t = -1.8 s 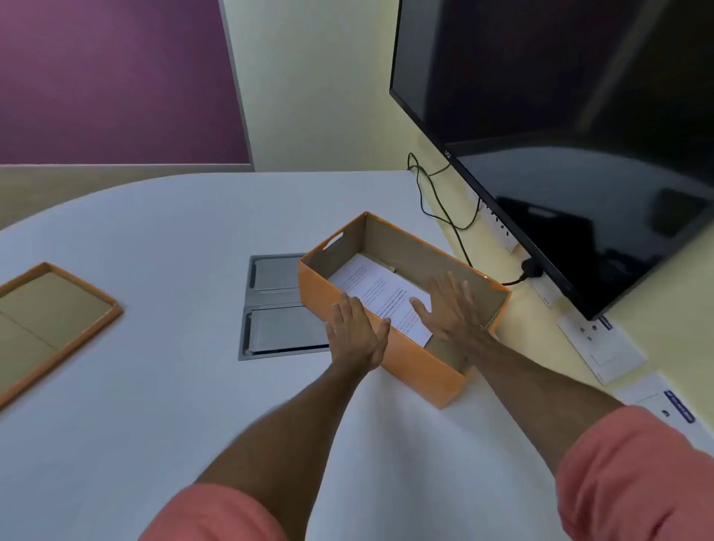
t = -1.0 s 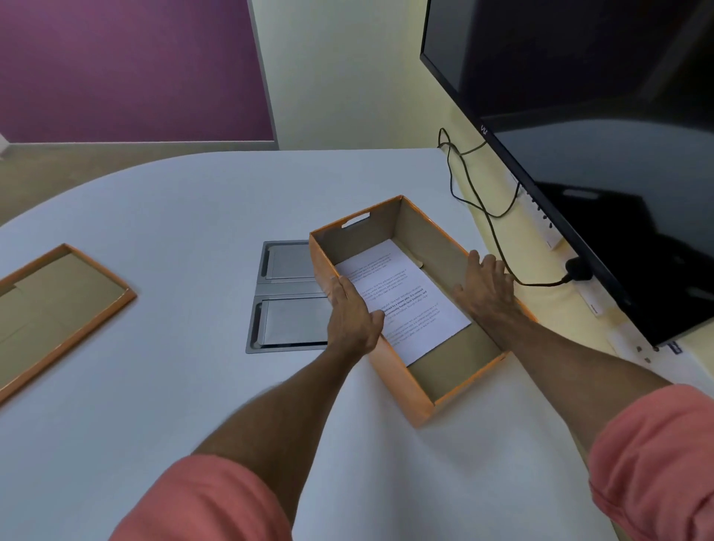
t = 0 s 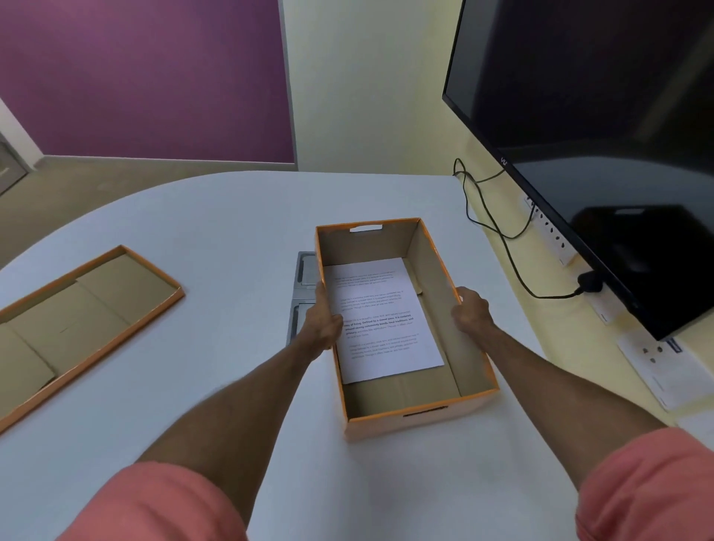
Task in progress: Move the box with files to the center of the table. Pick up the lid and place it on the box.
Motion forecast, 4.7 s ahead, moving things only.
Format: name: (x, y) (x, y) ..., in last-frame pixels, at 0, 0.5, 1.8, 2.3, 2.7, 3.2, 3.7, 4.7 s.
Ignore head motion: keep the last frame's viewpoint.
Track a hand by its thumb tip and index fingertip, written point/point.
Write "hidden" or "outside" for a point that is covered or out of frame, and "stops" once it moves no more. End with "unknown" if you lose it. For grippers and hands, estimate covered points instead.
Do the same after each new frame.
orange cardboard box with papers: (396, 323) (316, 370) (320, 408) (325, 353) stops
orange box lid: (73, 329) (73, 329) (73, 329) (73, 329) (73, 329) (73, 329) (107, 337) (136, 343)
left hand: (347, 309)/(333, 277) (232, 362)/(220, 321) (227, 420)/(210, 374) (138, 383)/(125, 355) (27, 377)/(20, 350) outside (15, 344)/(21, 322) (62, 347)/(55, 331)
right hand: (465, 311)/(456, 295) (384, 374)/(364, 366) (350, 403)/(376, 383) (232, 359)/(267, 324) (116, 346)/(156, 309) (21, 332)/(67, 306) (39, 353)/(82, 324) (119, 351)/(128, 321)

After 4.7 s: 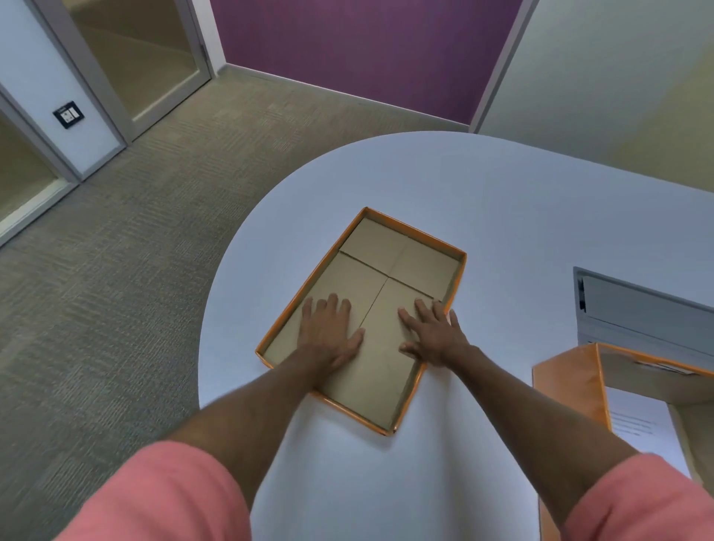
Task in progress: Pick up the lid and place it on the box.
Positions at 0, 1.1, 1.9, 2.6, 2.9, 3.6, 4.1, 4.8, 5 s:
orange box lid: (368, 312) (405, 303) (638, 394) outside outside outside outside outside (712, 511)
left hand: (363, 322)/(345, 296) (345, 269)/(332, 269) (561, 338)/(543, 332) outside outside outside (686, 380)/(631, 375) (641, 424)/(617, 425) (613, 434)/(590, 429)
right hand: (402, 340)/(404, 304) (493, 327)/(490, 307) outside outside outside outside outside outside outside

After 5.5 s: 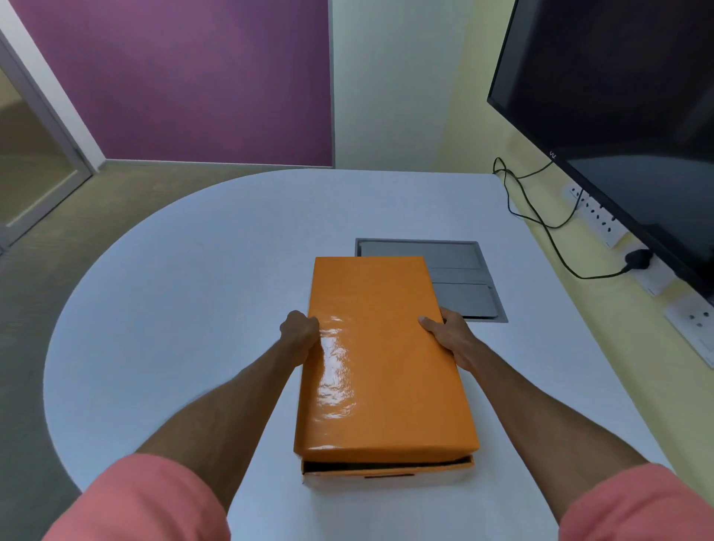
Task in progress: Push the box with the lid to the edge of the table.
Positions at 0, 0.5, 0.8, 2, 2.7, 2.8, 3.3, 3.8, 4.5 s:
orange cardboard box with papers: (387, 472) (387, 472) (387, 472) (387, 472) hidden hidden hidden hidden (398, 497)
orange box lid: (379, 351) (381, 367) (382, 369) (381, 372) (382, 377) (383, 375) (384, 377) (385, 378) (387, 384)
left hand: (310, 323)/(310, 331) (320, 338)/(310, 341) (330, 356)/(308, 353) (331, 368)/(310, 365) (342, 331)/(311, 309) (349, 321)/(319, 293) (353, 325)/(326, 293) (347, 330)/(321, 301) (351, 357)/(321, 325)
right hand: (419, 316)/(423, 315) (421, 335)/(441, 329) (421, 355)/(449, 355) (421, 366)/(450, 363) (403, 325)/(437, 301) (395, 316)/(426, 286) (382, 317)/(410, 288) (385, 324)/(419, 291) (414, 359)/(445, 349)

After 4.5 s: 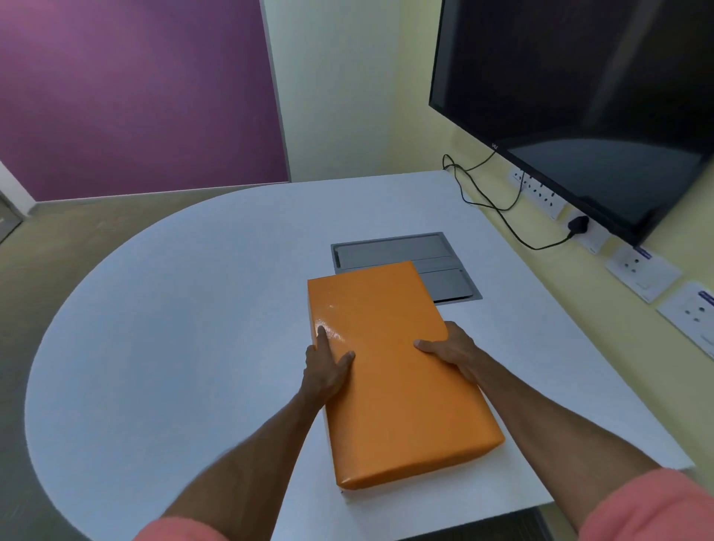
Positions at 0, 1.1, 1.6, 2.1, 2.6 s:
orange cardboard box with papers: (415, 477) (620, 454) (645, 462) (581, 448) (576, 433)
orange box lid: (393, 368) (566, 347) (599, 352) (604, 351) (607, 353)
left hand: (356, 349)/(321, 327) (530, 328)/(497, 313) (562, 333)/(528, 316) (571, 335)/(531, 315) (575, 329)/(521, 310)
right hand: (413, 340)/(437, 328) (591, 321)/(599, 312) (625, 332)/(629, 321) (631, 334)/(635, 322) (619, 311)/(637, 303)

